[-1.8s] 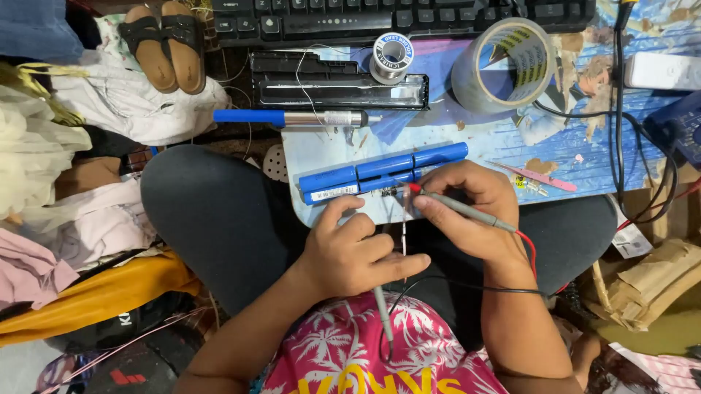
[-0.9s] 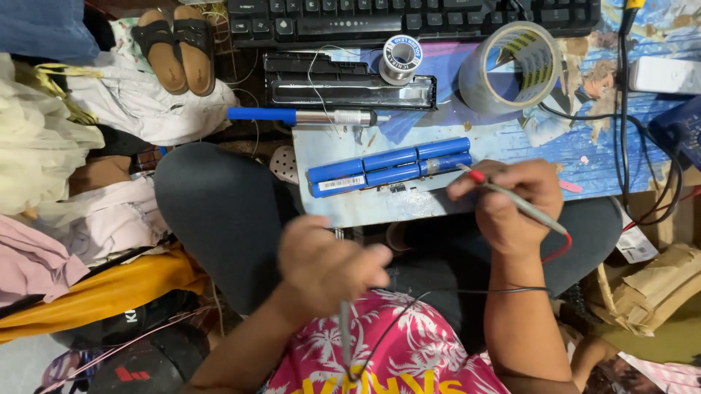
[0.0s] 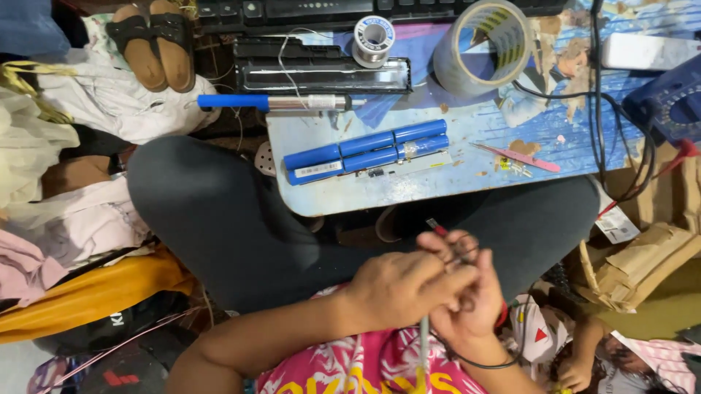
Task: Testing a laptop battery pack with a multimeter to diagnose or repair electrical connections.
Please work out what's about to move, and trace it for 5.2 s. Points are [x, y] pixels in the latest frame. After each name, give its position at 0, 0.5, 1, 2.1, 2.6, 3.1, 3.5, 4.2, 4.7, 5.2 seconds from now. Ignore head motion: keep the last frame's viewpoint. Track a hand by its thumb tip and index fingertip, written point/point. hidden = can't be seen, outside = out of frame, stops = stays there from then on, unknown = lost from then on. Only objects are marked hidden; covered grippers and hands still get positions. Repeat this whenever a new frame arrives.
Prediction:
blue laptop battery cell pack with circuit board: [367, 153] [367, 153] [367, 153] [362, 158] [365, 167] [404, 192] [407, 220] [431, 235] [430, 236] [423, 229]
gray multimeter probe with red tip and lead: [460, 254] [512, 301] [516, 331] [487, 318] [489, 316] hidden hidden hidden hidden hidden
gray multimeter probe with black tip and lead: [424, 334] [440, 318] [430, 294] stops
small metal scissors: [460, 256] [465, 280] [471, 304] [471, 304] [471, 304] [471, 304] hidden hidden hidden hidden
left hand: [454, 279]/[472, 272] [426, 284]/[438, 291] [328, 193]/[305, 131] [316, 180]/[313, 169] [296, 178]/[305, 167] [301, 191]/[314, 182] [353, 240]/[334, 200] [413, 267]/[399, 225] [416, 270]/[394, 233] [410, 258]/[388, 225]
right hand: [486, 253]/[449, 241] [473, 296]/[482, 289] [481, 313]/[496, 289] [469, 314]/[467, 348] [474, 364]/[504, 376] [470, 238]/[501, 143] [450, 229]/[457, 189] [476, 249]/[510, 178] [472, 248]/[498, 179] [464, 242]/[481, 173]

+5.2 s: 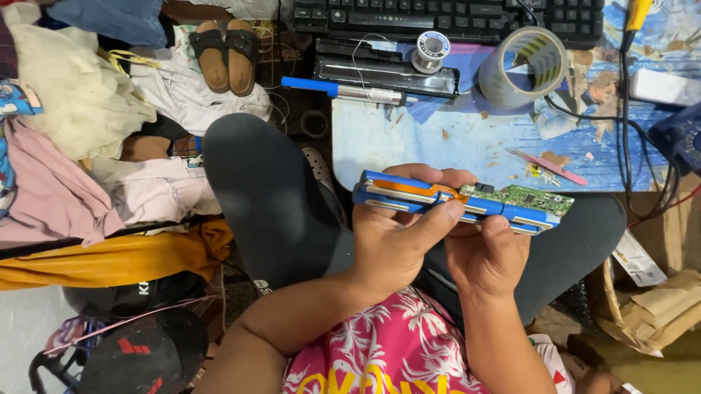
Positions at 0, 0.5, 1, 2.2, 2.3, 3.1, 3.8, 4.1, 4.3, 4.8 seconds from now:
blue laptop battery cell pack with circuit board: [460, 202] [457, 200] [461, 199] [460, 196] [461, 196] [472, 200] [487, 218] [487, 223] [488, 224] [493, 228]
left hand: [453, 208]/[438, 179] [453, 207]/[443, 179] [411, 192]/[413, 163] [446, 219]/[451, 157] [443, 222]/[454, 159] [429, 216]/[411, 153] [420, 223]/[406, 203] [420, 223]/[408, 217] [415, 242]/[414, 223] [428, 248]/[432, 243]
right hand: [495, 218]/[513, 168] [497, 218]/[498, 174] [500, 212]/[496, 178] [493, 196]/[470, 175] [493, 194]/[474, 176] [508, 212]/[498, 180] [512, 242]/[548, 184] [508, 260]/[557, 195] [507, 262]/[564, 189] [520, 242]/[548, 184]

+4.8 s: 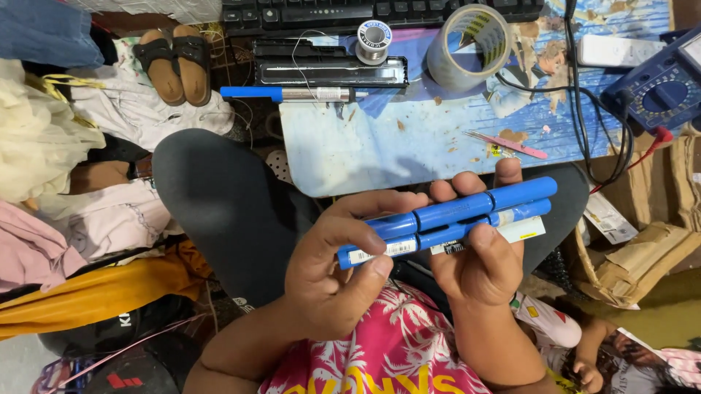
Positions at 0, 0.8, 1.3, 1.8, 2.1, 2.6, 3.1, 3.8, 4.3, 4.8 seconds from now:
blue laptop battery cell pack with circuit board: [449, 222] [447, 223] [446, 223] [444, 222] [436, 219] [433, 218] [428, 213] [418, 199] [405, 187] [394, 175]
left hand: [380, 256]/[380, 252] [384, 256]/[384, 252] [389, 258]/[389, 254] [384, 246]/[379, 228] [375, 233]/[365, 208] [376, 239]/[365, 211] [375, 231]/[363, 199] [366, 226]/[345, 169] [371, 225]/[354, 178] [368, 214]/[351, 180]
right hand: [481, 229]/[504, 166] [479, 220]/[497, 177] [480, 216]/[493, 177] [472, 234]/[501, 177] [462, 235]/[492, 183] [482, 231]/[489, 178] [481, 221]/[480, 172] [464, 230]/[466, 153] [450, 195]/[434, 143] [433, 183]/[420, 156]

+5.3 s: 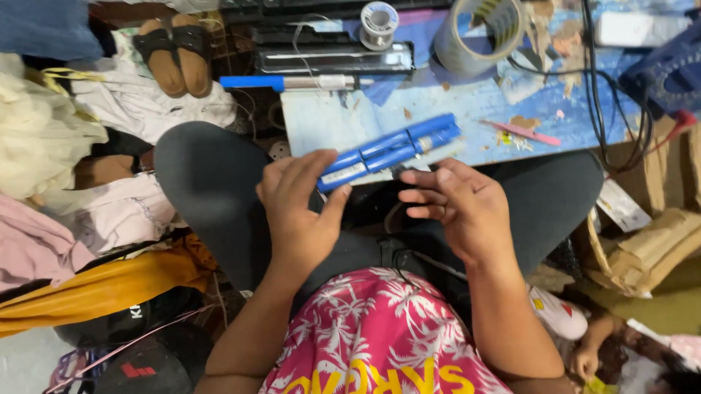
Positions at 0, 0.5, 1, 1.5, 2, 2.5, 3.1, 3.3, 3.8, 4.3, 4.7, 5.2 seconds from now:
gray multimeter probe with red tip and lead: hidden [499, 296] [499, 296] [497, 305] [560, 386] [445, 246] [394, 231] [389, 229] [393, 225] [395, 220] [404, 218] [405, 220]
gray multimeter probe with black tip and lead: [438, 265] [438, 265] [454, 261] [472, 258] [379, 253] [329, 246] [294, 234] [298, 238] [292, 236] [297, 235] stops
left hand: [347, 190]/[334, 155] [360, 163]/[359, 149] [458, 281]/[471, 268] [473, 267]/[483, 244] [368, 246]/[372, 234] [351, 232]/[336, 214] [309, 217]/[307, 204] [320, 226]/[318, 207] [311, 222]/[316, 201] [317, 216]/[321, 194] [324, 215]/[325, 197] [322, 212]/[323, 194]
right hand: [442, 174]/[430, 169] [557, 222]/[549, 215] [538, 284]/[537, 282] [492, 314]/[502, 296] [569, 387]/[537, 391] [417, 247]/[428, 243] [376, 222]/[381, 212] [372, 221]/[377, 208] [377, 211]/[381, 201] [378, 207]/[378, 195] [383, 202]/[381, 194] [385, 203]/[381, 196]

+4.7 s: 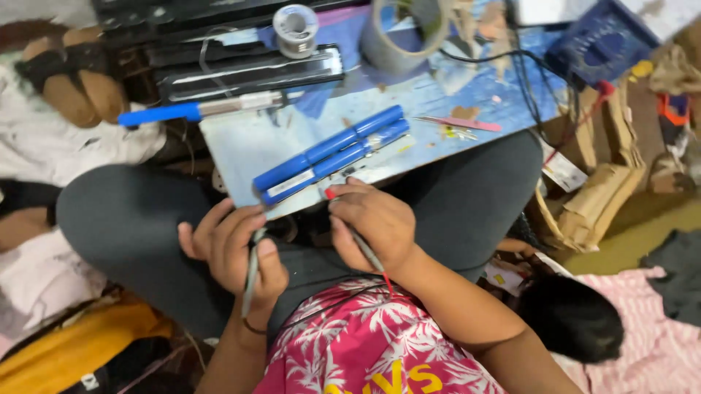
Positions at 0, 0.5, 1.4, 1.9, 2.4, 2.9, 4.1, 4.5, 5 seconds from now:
gray multimeter probe with red tip and lead: [356, 234] [358, 235] [377, 238] [384, 227] [387, 223] [392, 221] [408, 201] stops
gray multimeter probe with black tip and lead: [252, 274] [250, 275] [269, 276] [303, 249] [309, 247] [311, 246] stops
left hand: [272, 244]/[270, 223] [268, 242]/[268, 219] [293, 231]/[284, 225] [318, 202]/[315, 204] [324, 201]/[319, 203] [322, 200]/[318, 200] [325, 199]/[323, 200] stops
right hand: [331, 221]/[328, 211] [333, 221]/[329, 214] [352, 227]/[355, 217] [360, 216]/[362, 210] [362, 210]/[364, 204] [369, 206]/[370, 202] [381, 179]/[378, 180] [388, 174]/[379, 178] [388, 178]/[382, 180]

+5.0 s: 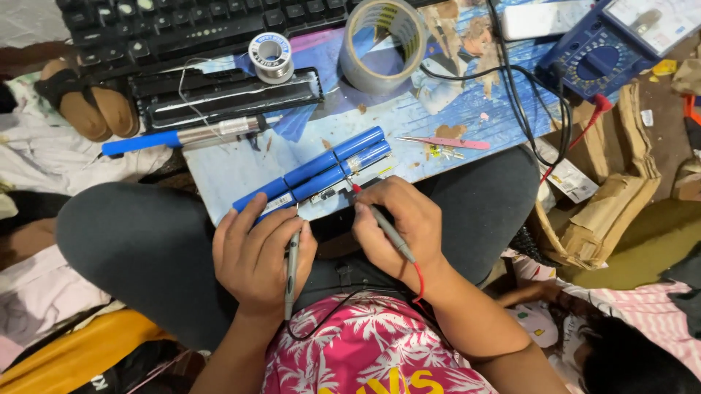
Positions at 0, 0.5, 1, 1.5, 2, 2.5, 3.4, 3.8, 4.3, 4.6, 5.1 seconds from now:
gray multimeter probe with red tip and lead: [384, 224] [417, 220] [425, 217] [431, 198] [430, 196] [434, 200] [433, 198] [433, 201] [430, 200] [430, 200] [451, 206]
gray multimeter probe with black tip and lead: [291, 273] [323, 258] [331, 240] [332, 240] [330, 241] [262, 302] [248, 303] [251, 302] [255, 298] [256, 297] [254, 308]
left hand: [302, 221]/[304, 224] [343, 207]/[343, 211] [351, 195]/[348, 194] [351, 195]/[348, 195] [352, 190]/[346, 191] [287, 247]/[278, 251] [256, 251]/[253, 255] [260, 249]/[259, 249] [267, 244]/[259, 242] [265, 242]/[260, 244] [265, 250]/[262, 256]
right hand: [362, 203]/[357, 206] [387, 196]/[390, 197] [398, 189]/[401, 193] [407, 175]/[408, 177] [410, 172]/[407, 175] [411, 175]/[411, 177] [412, 176]/[411, 179] [405, 177]/[406, 180] [412, 177]/[410, 184] [412, 177]/[409, 185] [424, 184]/[423, 186]

